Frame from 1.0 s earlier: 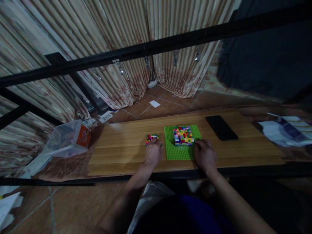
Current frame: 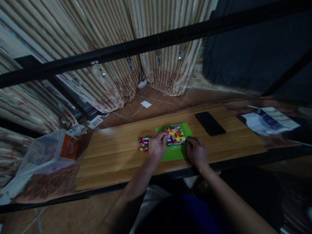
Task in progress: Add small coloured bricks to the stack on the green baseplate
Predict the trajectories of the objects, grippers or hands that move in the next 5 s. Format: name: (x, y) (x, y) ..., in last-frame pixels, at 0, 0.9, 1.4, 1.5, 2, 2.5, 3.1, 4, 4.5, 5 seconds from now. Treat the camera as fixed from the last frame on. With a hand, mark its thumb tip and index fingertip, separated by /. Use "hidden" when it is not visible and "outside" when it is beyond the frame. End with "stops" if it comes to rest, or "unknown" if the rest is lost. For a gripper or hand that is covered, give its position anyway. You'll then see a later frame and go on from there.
left hand: (166, 136)/(169, 136) (170, 135)/(164, 128) (171, 135)/(166, 129) (171, 135)/(164, 129) (142, 154)/(145, 150) (146, 151)/(148, 148) (151, 152)/(153, 149) (150, 150)/(153, 151) (150, 151)/(154, 151) (149, 151)/(154, 149)

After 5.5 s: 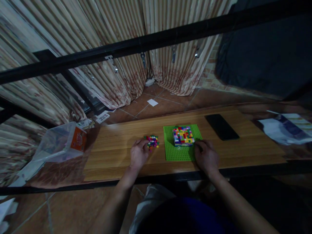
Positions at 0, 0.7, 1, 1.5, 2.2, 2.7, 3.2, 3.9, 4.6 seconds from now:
small red brick: hidden (151, 149) (160, 144) (175, 134) (174, 133) (175, 130) (176, 132) (177, 128) (177, 128)
left hand: (146, 145)/(150, 143) (150, 152)/(152, 152) (158, 147)/(160, 147) (175, 136)/(177, 136) (175, 135)/(176, 135) (177, 135)/(178, 139) (177, 138)/(179, 140) (153, 150)/(157, 147) (160, 144)/(162, 143)

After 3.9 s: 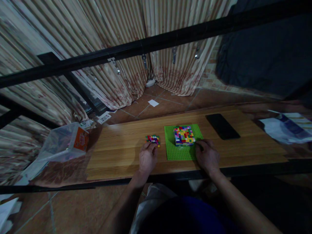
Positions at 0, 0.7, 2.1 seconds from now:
small yellow-orange brick: (158, 146) (161, 141) (176, 132)
left hand: (155, 150)/(158, 146) (161, 144)/(163, 142) (175, 135)/(178, 136)

